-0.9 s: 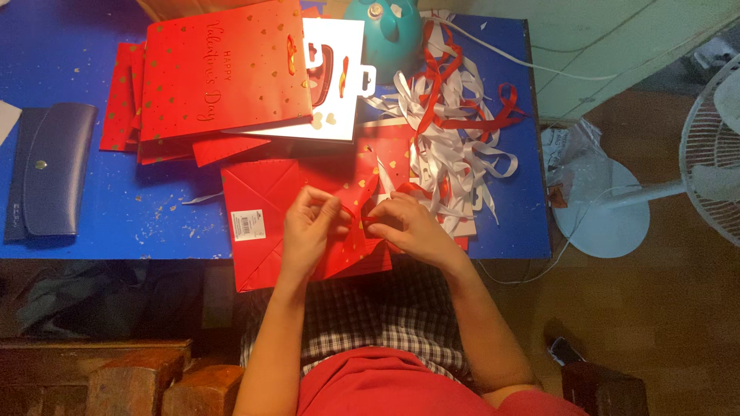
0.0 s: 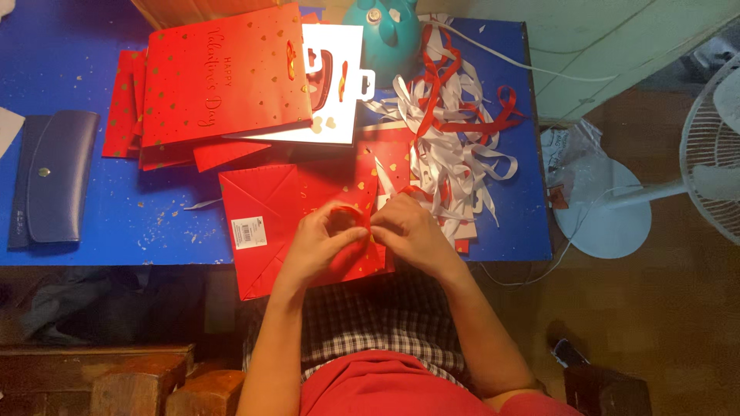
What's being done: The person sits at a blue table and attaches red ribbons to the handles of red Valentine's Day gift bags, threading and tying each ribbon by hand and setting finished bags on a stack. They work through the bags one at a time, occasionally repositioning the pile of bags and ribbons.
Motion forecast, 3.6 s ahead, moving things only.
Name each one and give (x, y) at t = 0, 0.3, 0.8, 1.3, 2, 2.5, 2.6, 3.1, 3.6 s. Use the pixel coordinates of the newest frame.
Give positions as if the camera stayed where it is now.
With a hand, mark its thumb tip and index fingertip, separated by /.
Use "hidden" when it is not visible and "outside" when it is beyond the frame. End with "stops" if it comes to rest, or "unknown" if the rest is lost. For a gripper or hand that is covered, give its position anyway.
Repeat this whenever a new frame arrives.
red gift bag with gold hearts and barcode label: (308, 226) (307, 228) (308, 228) (318, 228) (323, 231) (324, 233) stops
red ribbon: (361, 218) (359, 218) (360, 236) (340, 254) (373, 212) (378, 195) (378, 197) (374, 195) (370, 191)
left hand: (361, 226)/(359, 217) (335, 199)/(335, 204) (347, 210)/(350, 212) (305, 221)/(326, 218) (359, 202)/(361, 191) (367, 195)/(363, 196) (370, 197)/(364, 198) (371, 199)/(365, 201) (380, 201)/(360, 205)
right hand: (375, 234)/(376, 227) (376, 227)/(377, 222) (372, 218)/(384, 216) (382, 213)/(392, 213) (390, 216)/(397, 184) (387, 214)/(388, 177) (386, 217)/(385, 179) (386, 201)/(378, 192) (381, 203)/(380, 197)

